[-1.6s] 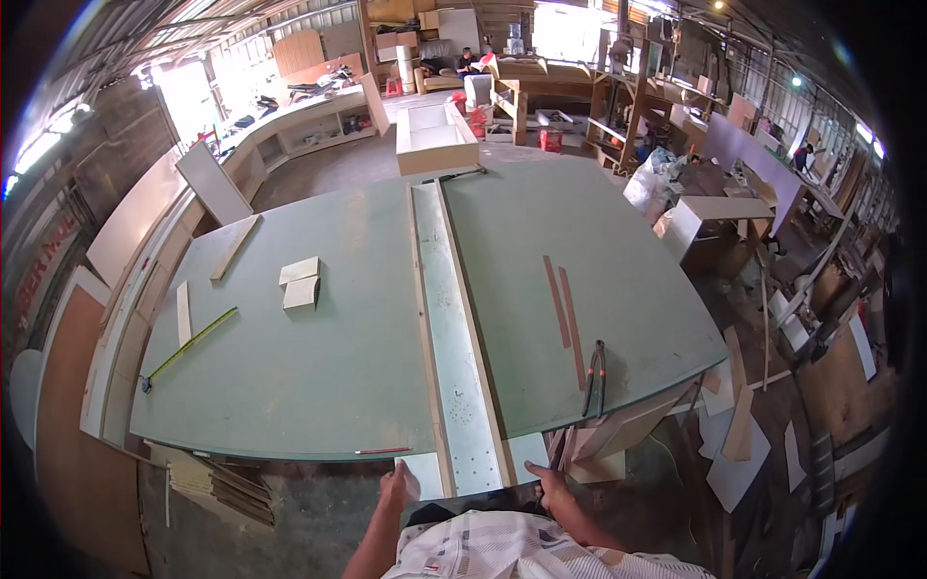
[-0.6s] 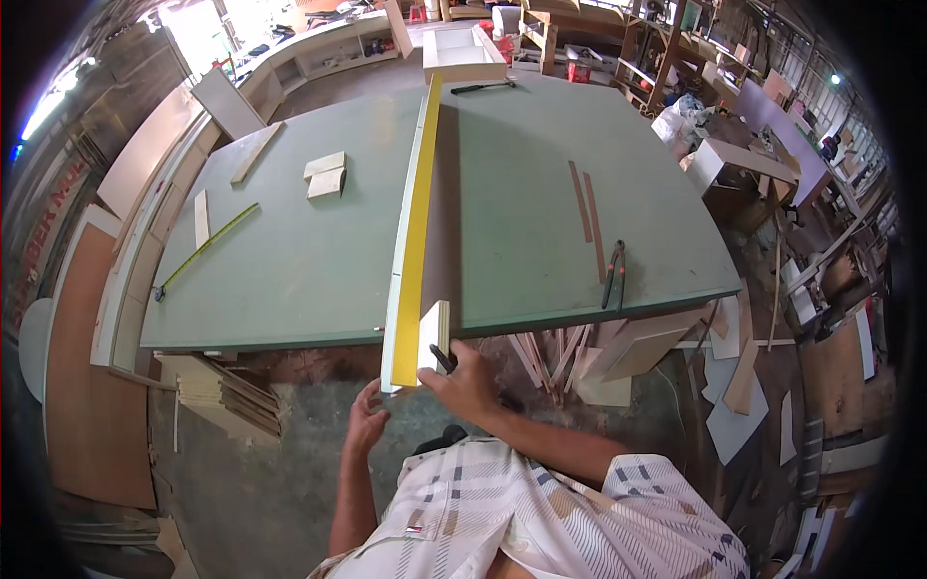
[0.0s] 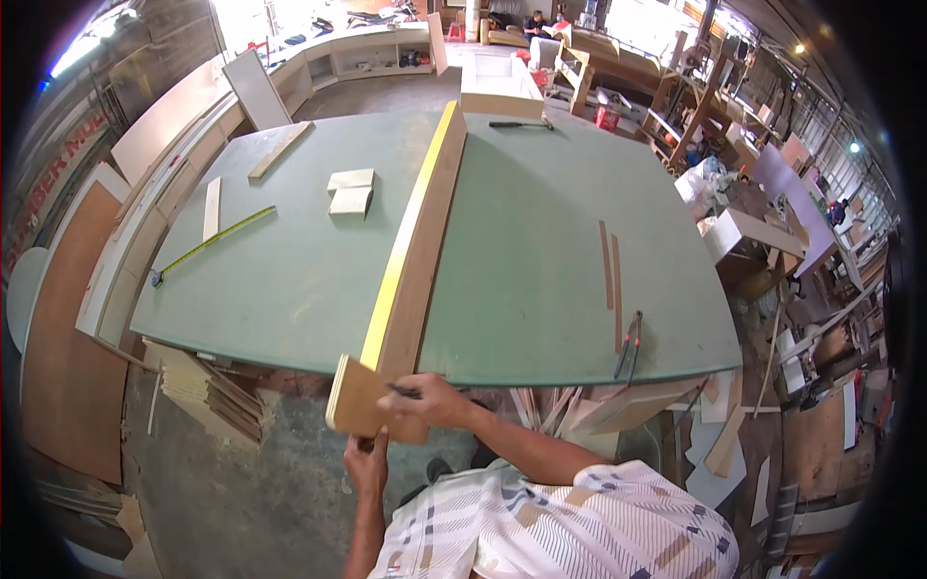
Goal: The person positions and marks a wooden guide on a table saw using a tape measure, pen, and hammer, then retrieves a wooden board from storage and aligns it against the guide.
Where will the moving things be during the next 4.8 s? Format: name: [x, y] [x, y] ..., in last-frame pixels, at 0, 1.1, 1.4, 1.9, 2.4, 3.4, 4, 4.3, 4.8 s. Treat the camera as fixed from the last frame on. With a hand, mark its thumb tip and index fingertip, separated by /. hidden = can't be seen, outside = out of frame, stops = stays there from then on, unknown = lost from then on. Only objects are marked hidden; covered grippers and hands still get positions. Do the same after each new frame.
T-shaped wooden guide: [414, 246] [418, 199] [418, 199] [431, 193] [440, 199] [371, 282] [382, 288] [385, 282] [389, 257]
hammer: [523, 124] [523, 124] [520, 125] [521, 139] [533, 177] [446, 348] [429, 359] [430, 380] [567, 304]
black pen: [404, 391] hidden hidden hidden [547, 273] stops
left hand: [383, 426]/[374, 422] [388, 307]/[375, 317] [390, 298]/[376, 308] [389, 318]/[373, 325] [392, 363]/[371, 367] [281, 418]/[295, 424] [297, 439]/[310, 446] [296, 434]/[313, 437] [279, 425]/[282, 427]
right hand: [387, 400]/[396, 396] [490, 135]/[504, 120] [488, 129]/[498, 119] [497, 152]/[510, 149] [527, 188]/[528, 189] [463, 363]/[455, 349] [450, 372]/[434, 350] [457, 386]/[439, 367] [562, 290]/[558, 297]

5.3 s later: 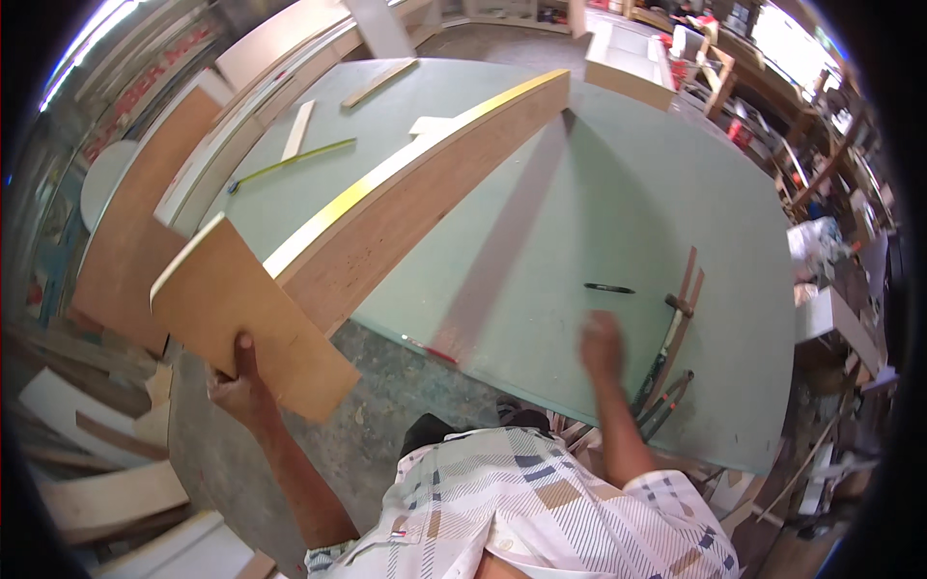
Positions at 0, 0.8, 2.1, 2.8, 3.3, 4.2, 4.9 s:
T-shaped wooden guide: [413, 188] [460, 263] [545, 266] [539, 248] [496, 220] [483, 210] [481, 205]
red pencil: [430, 350] hidden [559, 460] [552, 448] [571, 414] [598, 361] [598, 361]
left hand: [243, 326]/[232, 326] [410, 401]/[404, 382] [494, 327]/[480, 334] [461, 360]/[465, 329] [434, 421]/[428, 393] [373, 375]/[352, 382] [469, 303]/[434, 280]
right hand: [587, 326]/[593, 312] [501, 425]/[494, 424] [546, 455]/[538, 461] [523, 457]/[536, 461] [497, 341]/[502, 353] [636, 275]/[648, 286] [675, 292]/[679, 298]

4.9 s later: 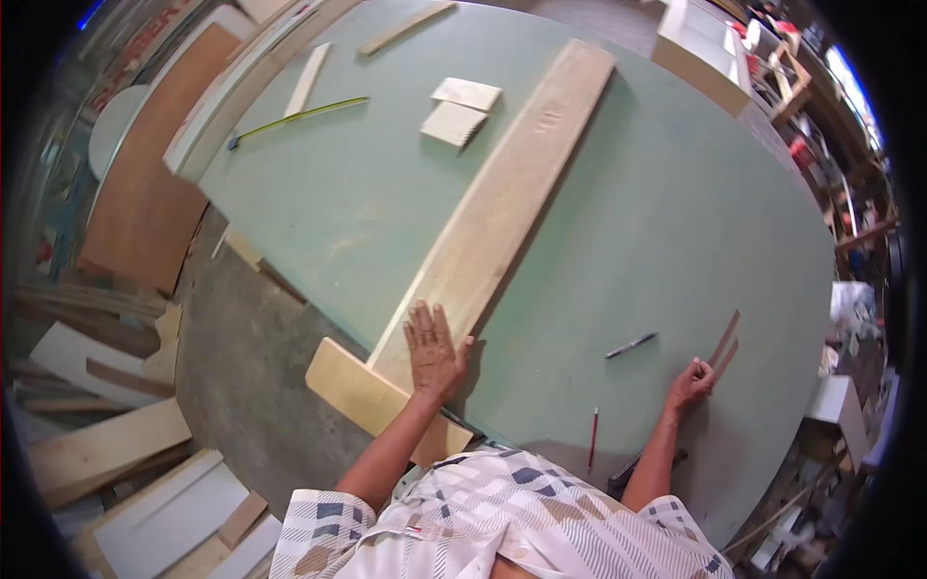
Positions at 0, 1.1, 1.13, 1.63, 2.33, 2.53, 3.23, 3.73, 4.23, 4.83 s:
T-shaped wooden guide: [495, 217] [466, 238] [465, 242] [414, 252] [409, 250] [409, 260] [399, 287] [396, 301] [400, 292] [405, 256]
hammer: hidden [677, 401] [671, 395] [432, 344] [404, 327] [408, 323] [540, 241] [526, 178] [535, 180] [690, 340]
left hand: [464, 337]/[427, 306] [357, 389]/[372, 386] [358, 386]/[373, 382] [308, 364]/[317, 360] [315, 374]/[319, 367] [318, 376]/[319, 372] [269, 451]/[276, 443] [255, 482]/[258, 472] [250, 478]/[252, 468] [237, 439]/[239, 432]
right hand: [695, 354]/[697, 360] [676, 383]/[679, 384] [677, 378]/[679, 378] [456, 345]/[449, 309] [435, 336]/[418, 302] [435, 326]/[424, 289] [539, 231]/[543, 202] [526, 183]/[527, 156] [539, 179]/[544, 160] [702, 315]/[698, 316]

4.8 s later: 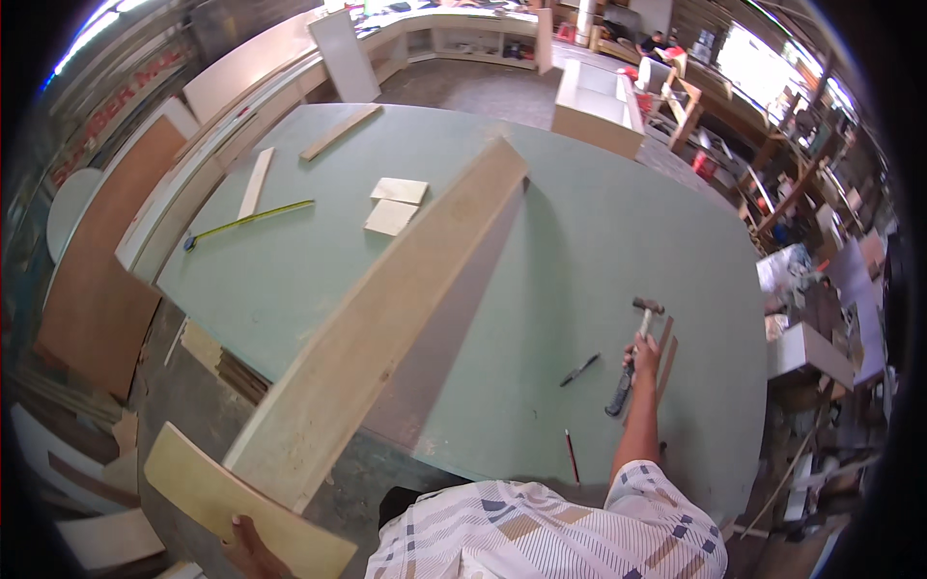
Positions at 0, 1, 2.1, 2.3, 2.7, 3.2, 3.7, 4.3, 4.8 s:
T-shaped wooden guide: [384, 318] [483, 380] [539, 344] [565, 357] [517, 282] stops
hammer: [636, 352] [646, 427] stops
left hand: [235, 511]/[235, 507] [433, 526]/[439, 514] [509, 417]/[498, 418] [517, 422]/[507, 422] [459, 389]/[450, 394] [290, 482]/[290, 487] [268, 479]/[272, 483] [205, 377]/[209, 385] [192, 258]/[185, 245]
right hand: [640, 329]/[637, 331] [492, 512]/[480, 497] [541, 524]/[528, 510] [542, 529]/[532, 517] [518, 492]/[516, 491] [417, 487]/[428, 491] [336, 456]/[349, 457] [291, 402]/[300, 405] [286, 382]/[296, 388]

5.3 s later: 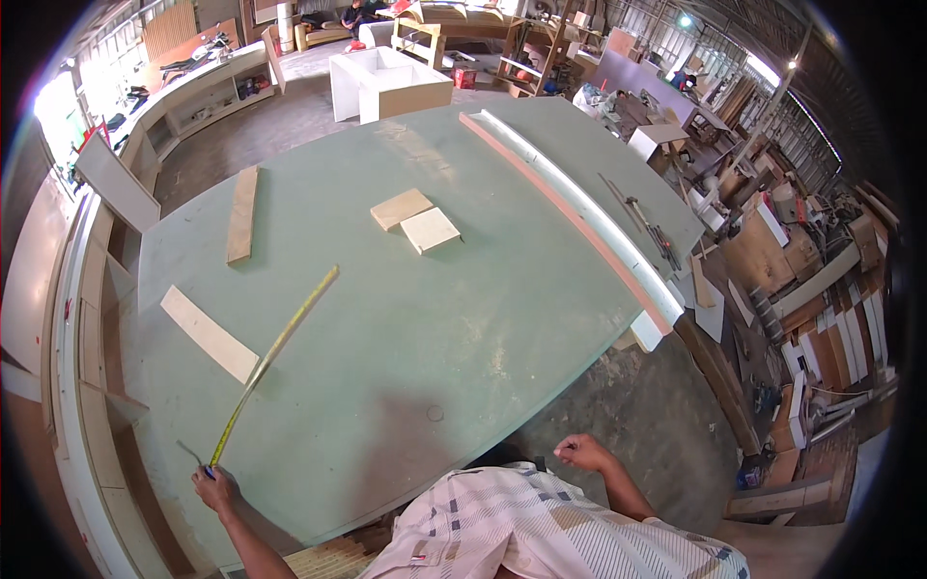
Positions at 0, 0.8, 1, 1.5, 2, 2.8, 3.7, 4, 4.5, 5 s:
tape measure with yellow blade: [265, 363] [291, 341] [346, 292] [475, 265] [468, 241] [469, 238] [472, 239] [471, 239] [475, 241] [454, 248]
tan rectangular wood block: [400, 207] [362, 185] [341, 149] [326, 140] stops
pale square wood block: [430, 230] [388, 201] [365, 156] [347, 148] stops
left hand: [213, 466]/[201, 466] [387, 488]/[401, 488] [401, 439]/[413, 447] [386, 315]/[371, 329] [388, 276]/[370, 286] [392, 268]/[375, 279] [393, 268]/[377, 279] [393, 268]/[376, 279] [393, 267]/[377, 278] [376, 275]/[366, 286]
right hand: [556, 449]/[559, 449] [410, 236]/[400, 225] [405, 259]/[398, 252] [613, 253]/[610, 253] [637, 274]/[647, 262] stops

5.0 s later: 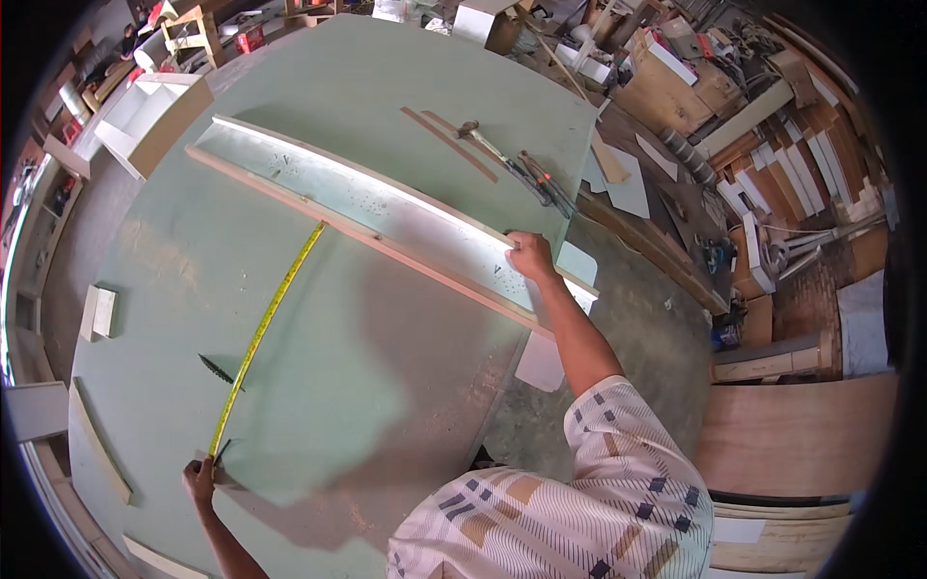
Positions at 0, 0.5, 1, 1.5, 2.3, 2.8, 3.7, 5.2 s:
T-shaped wooden guide: [394, 224] [389, 222] [403, 229] [403, 229] [392, 247] [397, 247] [398, 236] [375, 221]
hammer: [503, 159] [503, 159] [503, 159] [503, 159] [485, 165] [539, 195] [527, 249] [446, 162]
tape measure with yellow blade: [256, 340] [229, 402] [212, 510] [221, 514] stops
left hand: [206, 454]/[208, 468] [276, 522]/[284, 535] [298, 539]/[296, 563] [387, 478]/[368, 485] [392, 263]/[390, 281] [392, 260]/[389, 275] stops
right hand: [507, 247]/[511, 237] [498, 256]/[502, 228] [584, 271]/[595, 248] [594, 247]/[595, 235] [486, 171]/[485, 155] [542, 209]/[530, 204] [546, 261]/[535, 245] [437, 153]/[434, 161]

